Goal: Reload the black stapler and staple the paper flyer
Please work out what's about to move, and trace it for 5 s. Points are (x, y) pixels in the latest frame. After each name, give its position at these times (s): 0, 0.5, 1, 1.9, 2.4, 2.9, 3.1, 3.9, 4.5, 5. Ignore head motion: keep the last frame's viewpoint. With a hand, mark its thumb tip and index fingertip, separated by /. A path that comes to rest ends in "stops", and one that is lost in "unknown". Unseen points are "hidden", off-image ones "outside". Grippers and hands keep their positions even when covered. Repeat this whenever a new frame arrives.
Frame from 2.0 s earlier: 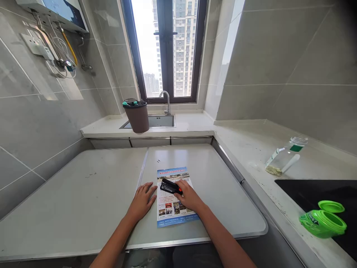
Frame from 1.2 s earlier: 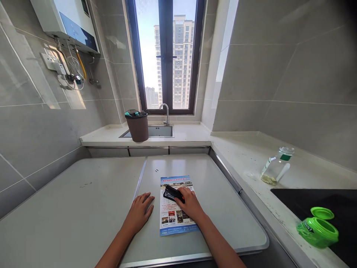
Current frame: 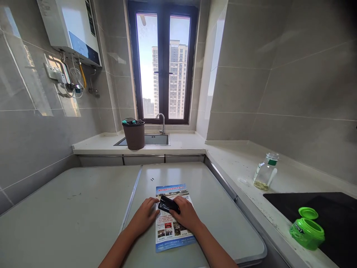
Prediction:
left hand: (157, 212)/(160, 203) (159, 214)/(163, 208) (158, 217)/(158, 211) (160, 214)/(159, 210) (159, 211)/(156, 210) (161, 213)/(161, 199) (164, 216)/(162, 196) (156, 203)/(158, 205) (158, 215)/(160, 202) (160, 217)/(162, 202)
right hand: (173, 211)/(172, 207) (173, 212)/(170, 204) (180, 197)/(179, 208) (173, 203)/(172, 201) (170, 213)/(171, 207) (167, 212)/(167, 207) (167, 212)/(167, 207) (173, 207)/(172, 199) (179, 204)/(177, 197) (179, 206)/(177, 196)

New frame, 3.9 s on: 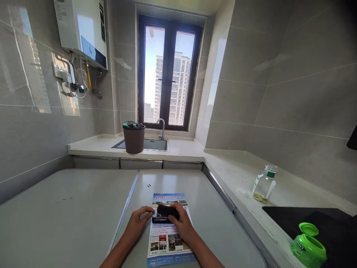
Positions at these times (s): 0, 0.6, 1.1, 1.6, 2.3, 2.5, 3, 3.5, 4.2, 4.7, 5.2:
black stapler: (167, 214) (172, 209) (173, 211) (172, 209) (166, 209) (167, 209) (167, 210) (167, 209) (169, 209) (172, 209) (173, 208)
left hand: (153, 211)/(155, 212) (153, 224)/(157, 209) (155, 226)/(159, 210) (158, 224)/(159, 211) (155, 208)/(161, 206) (153, 208)/(159, 203) (154, 211)/(159, 203) (154, 209)/(159, 204) (157, 210)/(160, 206) (158, 206)/(158, 208) (158, 207)/(158, 207)
right hand: (171, 215)/(169, 206) (177, 212)/(174, 205) (177, 215)/(175, 204) (180, 216)/(175, 204) (171, 217)/(165, 214) (171, 217)/(166, 215) (170, 220)/(165, 217) (170, 217)/(165, 214) (179, 215)/(167, 210) (177, 212)/(175, 203) (178, 212)/(175, 203)

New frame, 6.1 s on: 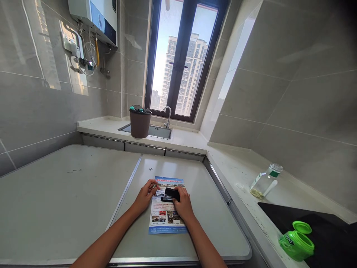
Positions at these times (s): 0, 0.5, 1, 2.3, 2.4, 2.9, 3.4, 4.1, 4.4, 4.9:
small strip of staples: (151, 169) (151, 169) (151, 169) (151, 169) (151, 169) (151, 169) (151, 174) (153, 184) (151, 182) (157, 184)
left hand: (158, 187)/(158, 185) (163, 202)/(162, 197) (164, 205)/(162, 195) (158, 187)/(157, 192) (157, 186)/(156, 192) (147, 183)/(146, 189) (152, 175)/(154, 168) (151, 183)/(152, 185) (152, 184)/(150, 182) (156, 188)/(155, 185)
right hand: (177, 199)/(173, 191) (171, 200)/(169, 191) (167, 206)/(160, 199) (191, 178)/(188, 172) (192, 179)/(190, 175) (188, 189)/(187, 183) stops

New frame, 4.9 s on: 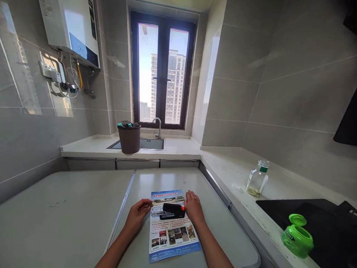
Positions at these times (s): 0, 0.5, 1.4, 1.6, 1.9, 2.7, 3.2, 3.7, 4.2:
black stapler: (172, 211) (170, 212) (169, 216) (169, 215) (169, 215) (171, 212) (167, 218) (168, 211) (192, 195)
left hand: (152, 207)/(152, 203) (154, 211)/(154, 208) (156, 219)/(160, 221) (156, 220)/(160, 222) (156, 219)/(160, 220) (155, 216)/(158, 218) (152, 221)/(156, 217) (153, 210)/(153, 212) (155, 217)/(156, 206)
right hand: (188, 200)/(185, 194) (169, 220)/(168, 204) (169, 221)/(166, 210) (169, 221)/(166, 210) (169, 220)/(167, 210) (172, 216)/(168, 207) (167, 221)/(164, 213) (168, 213)/(166, 205) (194, 195)/(192, 189)

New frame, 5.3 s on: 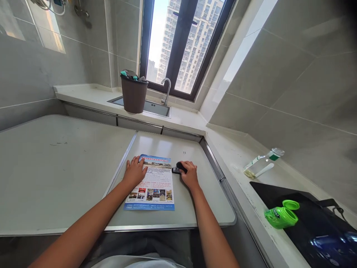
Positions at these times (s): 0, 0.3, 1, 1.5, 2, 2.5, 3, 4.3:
black stapler: (180, 168) (179, 169) (176, 171) (178, 171) (172, 172) (170, 171) (168, 173) (165, 165)
printed paper flyer: (152, 182) (149, 183) (147, 188) (153, 185) stops
left hand: (145, 167)/(144, 159) (144, 170)/(145, 162) (140, 160)/(141, 159) (140, 158)/(142, 159) (143, 159)/(144, 161) (144, 160)/(145, 162) (143, 160)/(145, 162) (132, 156)/(136, 155)
right hand: (182, 170)/(178, 163) (181, 171)/(176, 164) (179, 172)/(173, 166) (179, 172)/(174, 166) (171, 175)/(167, 168) (168, 173)/(164, 166) (168, 177)/(160, 172) (168, 169)/(166, 162)

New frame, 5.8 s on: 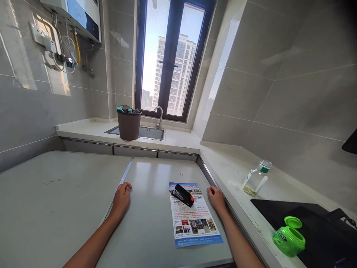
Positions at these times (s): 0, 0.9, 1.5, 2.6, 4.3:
printed paper flyer: (191, 213) (191, 213) (191, 213) (192, 212) (147, 219)
right hand: (208, 188)/(208, 193) (207, 189)/(207, 194) (206, 189)/(207, 194) (195, 181)/(194, 178) (149, 183)/(147, 175)

